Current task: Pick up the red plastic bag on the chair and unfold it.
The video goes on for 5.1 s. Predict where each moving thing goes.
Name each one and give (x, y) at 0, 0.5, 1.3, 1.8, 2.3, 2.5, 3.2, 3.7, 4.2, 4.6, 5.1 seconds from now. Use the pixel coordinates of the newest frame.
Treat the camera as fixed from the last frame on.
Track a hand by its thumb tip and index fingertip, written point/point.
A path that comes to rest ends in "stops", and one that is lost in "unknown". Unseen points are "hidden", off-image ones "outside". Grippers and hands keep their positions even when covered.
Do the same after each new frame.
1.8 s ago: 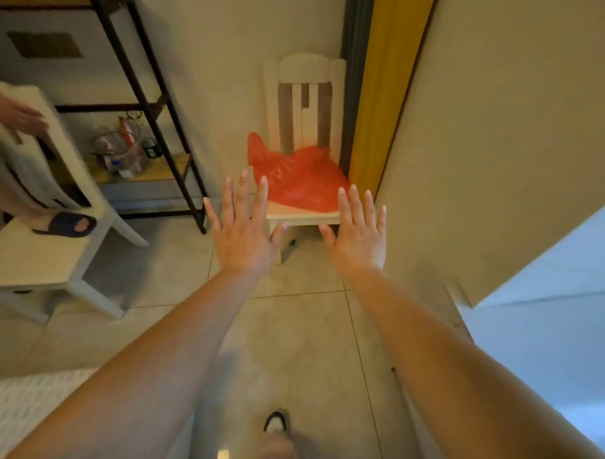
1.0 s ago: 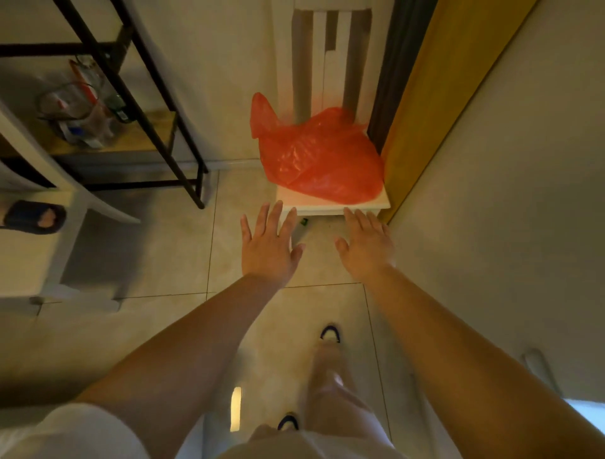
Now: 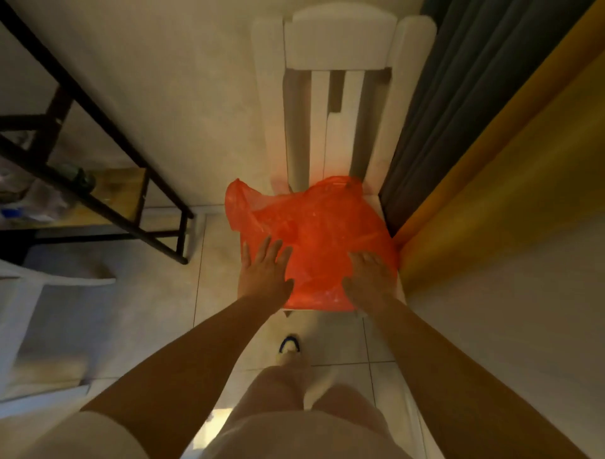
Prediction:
red plastic bag: (317, 241) (313, 240) (325, 245) (323, 241) (330, 259) (329, 277) (319, 345) outside outside outside hidden
left hand: (296, 273)/(290, 239) (295, 260)/(305, 257) (314, 243)/(312, 245) (315, 254)/(320, 256) (343, 189)/(369, 164) (358, 218)/(369, 216) (365, 321)/(381, 322) outside outside outside unknown
right hand: (345, 274)/(351, 245) (340, 254)/(335, 234) (381, 241)/(382, 247) (338, 245)/(336, 251) (354, 211)/(355, 210) (361, 229)/(367, 224) (441, 434)/(444, 416) outside outside unknown

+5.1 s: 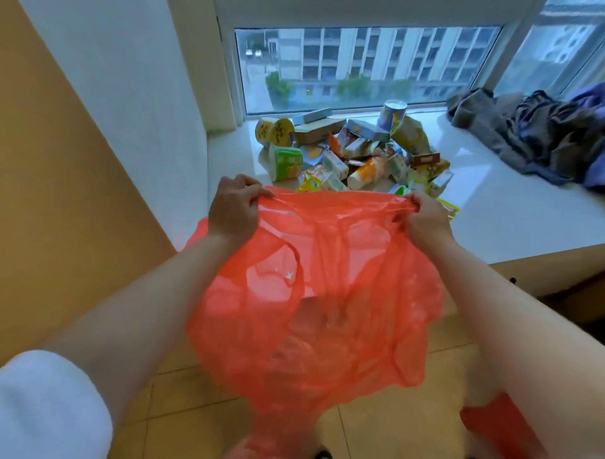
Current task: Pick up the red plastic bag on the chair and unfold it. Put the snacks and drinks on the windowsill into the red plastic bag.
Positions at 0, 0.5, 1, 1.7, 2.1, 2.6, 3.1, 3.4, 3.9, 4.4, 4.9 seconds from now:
red plastic bag: (317, 303) (311, 231) (297, 272) (291, 289) (247, 255) stops
small yellow snack bag: (312, 183) (312, 183) (312, 183) (312, 183) (314, 183) (310, 189) (313, 142) (297, 181) (295, 240) (297, 231) (316, 220)
white milk carton: (338, 189) (338, 189) (338, 189) (338, 189) (337, 187) (331, 188) (338, 132) (320, 167) (317, 232) (319, 226) (347, 210)
left hand: (250, 198)/(269, 197) (259, 118)/(269, 112) (268, 211)/(266, 195) (303, 213)/(296, 214) (319, 184)/(303, 174) (321, 196)/(308, 198) (317, 149)/(304, 142) (299, 188)/(284, 182) (295, 255)/(300, 241) (311, 242)/(304, 229) (359, 174)/(363, 173)
right hand: (403, 217)/(392, 211) (403, 119)/(397, 119) (361, 197)/(352, 176) (345, 216)/(345, 211) (345, 188)/(348, 179) (331, 189)/(338, 181) (331, 136)/(341, 137) (314, 173)/(322, 168) (321, 236)/(323, 225) (320, 218)/(320, 207) (391, 176)/(392, 173)

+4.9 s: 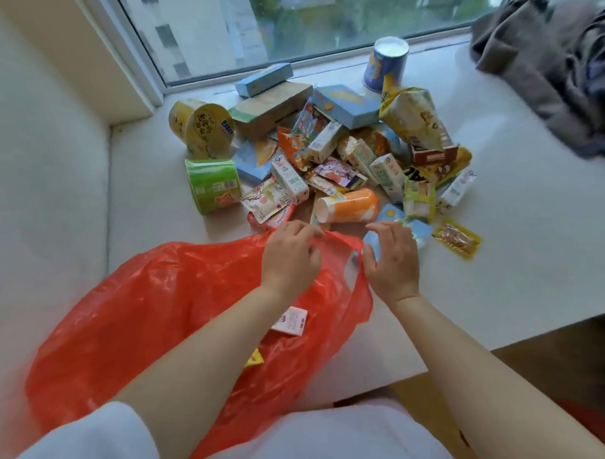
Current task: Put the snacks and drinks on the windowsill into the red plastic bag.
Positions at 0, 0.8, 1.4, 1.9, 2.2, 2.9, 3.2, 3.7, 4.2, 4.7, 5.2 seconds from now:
orange drink bottle: (348, 207) (364, 205) (367, 206) (378, 206) (375, 202) (377, 196) (380, 193) (348, 180) (220, 251) (216, 332) (208, 323)
green and white gum bottle: (401, 236) (400, 230) (411, 191) (413, 191) (414, 193) (411, 189) (420, 181) (385, 161) (272, 215) (265, 297) (251, 330)
lime-green snack packet: (419, 200) (419, 200) (429, 187) (430, 186) (431, 185) (434, 183) (425, 174) (404, 154) (329, 218) (263, 273) (242, 299)
left hand: (312, 246)/(320, 237) (357, 221)/(354, 191) (376, 221)/(344, 205) (388, 220)/(355, 208) (387, 215)/(350, 206) (385, 212)/(352, 202) (388, 210)/(351, 201) (360, 198)/(315, 187) (245, 263)/(193, 253) (226, 351)/(196, 313) (206, 326)/(196, 304)
right hand: (369, 241)/(371, 228) (395, 241)/(411, 222) (401, 199)/(411, 190) (402, 195)/(411, 188) (404, 204)/(405, 203) (402, 203)/(410, 186) (406, 191)/(408, 191) (367, 180)/(375, 171) (258, 242)/(269, 213) (265, 318)/(269, 281) (254, 332)/(235, 297)

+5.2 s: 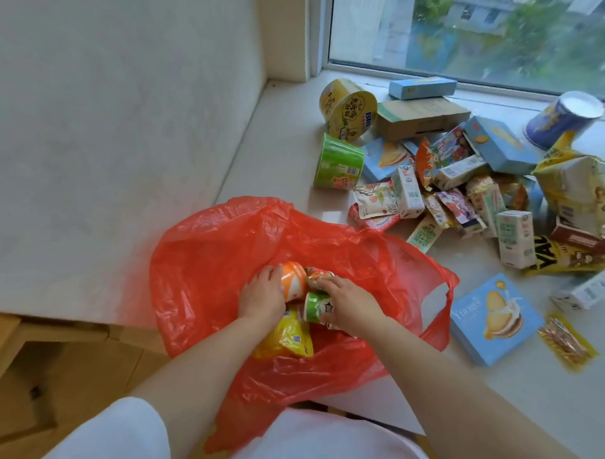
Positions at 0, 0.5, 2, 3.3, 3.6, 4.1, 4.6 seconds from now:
orange drink bottle: (291, 281) (257, 286) stops
green and white gum bottle: (320, 308) (339, 318) hidden hidden hidden hidden hidden
lime-green snack packet: (320, 276) hidden hidden hidden hidden hidden (338, 263)
bunch of small assorted snack packets: (454, 209) (454, 209) (455, 212) (466, 201) (444, 200) (435, 226) (433, 227)
bunch of orange clear snack packets: hidden hidden hidden (485, 226) (487, 226) (484, 213) (488, 212)
left hand: (281, 282)/(280, 259) (402, 234)/(395, 218) (445, 205)/(452, 195) (477, 195)/(466, 197) (451, 196)/(438, 200) (438, 219)/(412, 206) (436, 221)/(409, 212)
right hand: (319, 310)/(315, 271) (463, 256)/(461, 243) (471, 218)/(469, 174) (479, 199)/(493, 212) (495, 206)/(492, 204) (504, 202)/(505, 205) (509, 201)/(510, 190)

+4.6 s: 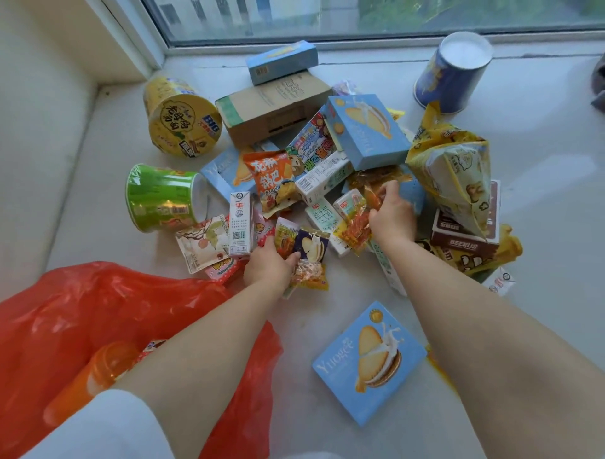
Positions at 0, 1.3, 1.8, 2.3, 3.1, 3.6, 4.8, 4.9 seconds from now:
bunch of small assorted snack packets: (302, 253) (306, 235) (299, 239) (287, 253) hidden outside outside outside
bunch of orange clear snack packets: (359, 223) (354, 212) (358, 213) (339, 224) (226, 296) (160, 375) (140, 385) (141, 389)
left hand: (297, 250)/(271, 240) (306, 247)/(287, 244) (301, 244)/(281, 241) (306, 248)/(286, 238) (146, 341)/(132, 339) (111, 413)/(101, 389) (91, 390)/(77, 353) (96, 384)/(89, 347)
right hand: (379, 206)/(381, 191) (361, 192)/(357, 185) (373, 200)/(378, 200) (349, 216)/(355, 210) (219, 316)/(215, 318) (139, 393)/(142, 399) (95, 407)/(118, 361) (119, 394)/(125, 356)

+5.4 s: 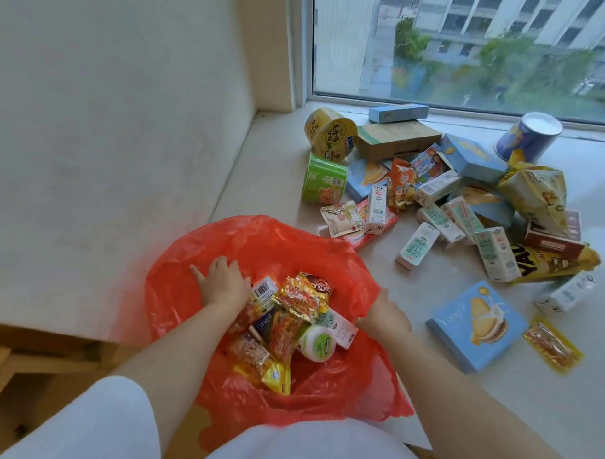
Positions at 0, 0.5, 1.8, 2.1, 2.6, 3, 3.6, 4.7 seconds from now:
red plastic bag: (274, 317) (318, 314) (309, 310) (303, 315) (326, 275) stops
white printed snack pouch: (343, 219) (343, 219) (343, 219) (343, 219) (350, 218) (354, 223) (367, 225) (368, 232)
white milk carton: (377, 207) (377, 207) (377, 207) (377, 207) (378, 199) (375, 199) (388, 188) (399, 223)
orange snack bag: (403, 183) (403, 183) (403, 183) (403, 183) (403, 183) (403, 183) (406, 173) (421, 201)
left hand: (248, 273)/(234, 258) (241, 263)/(227, 251) (308, 251)/(313, 227) (327, 239)/(314, 235) (348, 222)/(334, 209) (357, 231)/(338, 214) (371, 228)/(345, 216) (372, 229)/(355, 236)
right hand: (357, 320)/(385, 294) (479, 304)/(478, 301) (385, 258)/(384, 221) (365, 273)/(374, 269) (365, 205)/(384, 208) (374, 205)/(386, 207) (387, 193)/(399, 188) (399, 216)/(403, 222)

